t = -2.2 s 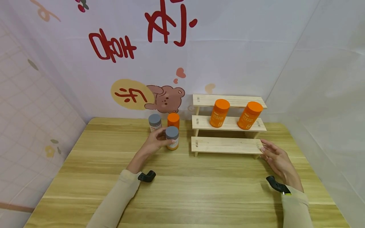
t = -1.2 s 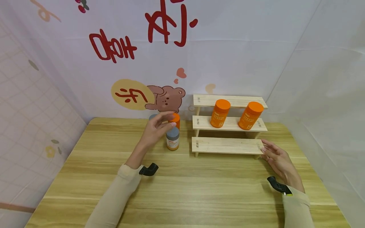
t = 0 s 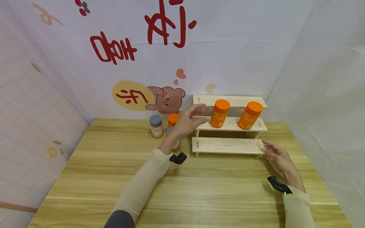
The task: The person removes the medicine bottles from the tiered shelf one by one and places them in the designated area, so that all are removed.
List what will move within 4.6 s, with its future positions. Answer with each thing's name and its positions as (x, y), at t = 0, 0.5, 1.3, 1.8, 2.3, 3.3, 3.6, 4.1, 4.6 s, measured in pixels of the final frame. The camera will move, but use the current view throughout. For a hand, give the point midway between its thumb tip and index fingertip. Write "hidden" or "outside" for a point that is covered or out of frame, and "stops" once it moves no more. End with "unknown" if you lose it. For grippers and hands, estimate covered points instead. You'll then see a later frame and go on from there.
orange medicine bottle: (220, 114) (220, 114) (220, 114) (220, 115) (215, 119) (195, 129) (184, 129) (168, 134) (157, 136)
left hand: (207, 111) (219, 110) (225, 108) (225, 109) (218, 113) (196, 124) (186, 124) (168, 130) (156, 131)

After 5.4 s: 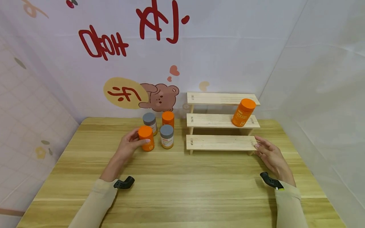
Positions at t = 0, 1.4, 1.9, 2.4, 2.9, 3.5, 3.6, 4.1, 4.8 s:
left hand: (146, 134) (144, 126) (148, 122) (161, 121) (175, 120) (192, 119) (195, 119) (208, 117) (223, 114)

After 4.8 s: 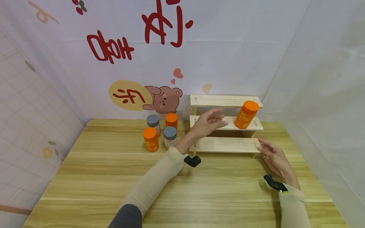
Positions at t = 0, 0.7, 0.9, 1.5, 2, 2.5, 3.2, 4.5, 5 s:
orange medicine bottle: (246, 115) (246, 115) (246, 115) (248, 115) (248, 117) (248, 120) (238, 127) (205, 136) (193, 138)
left hand: (226, 116) (244, 113) (247, 112) (256, 114) (256, 113) (255, 116) (245, 124) (210, 134) (197, 135)

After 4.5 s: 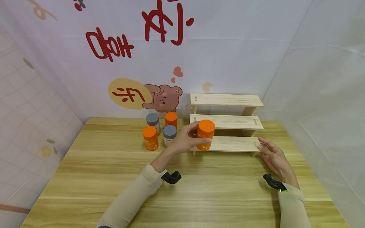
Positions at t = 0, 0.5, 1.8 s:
orange medicine bottle: (205, 136) (193, 137) (172, 155)
left hand: (210, 133) (197, 134) (176, 153)

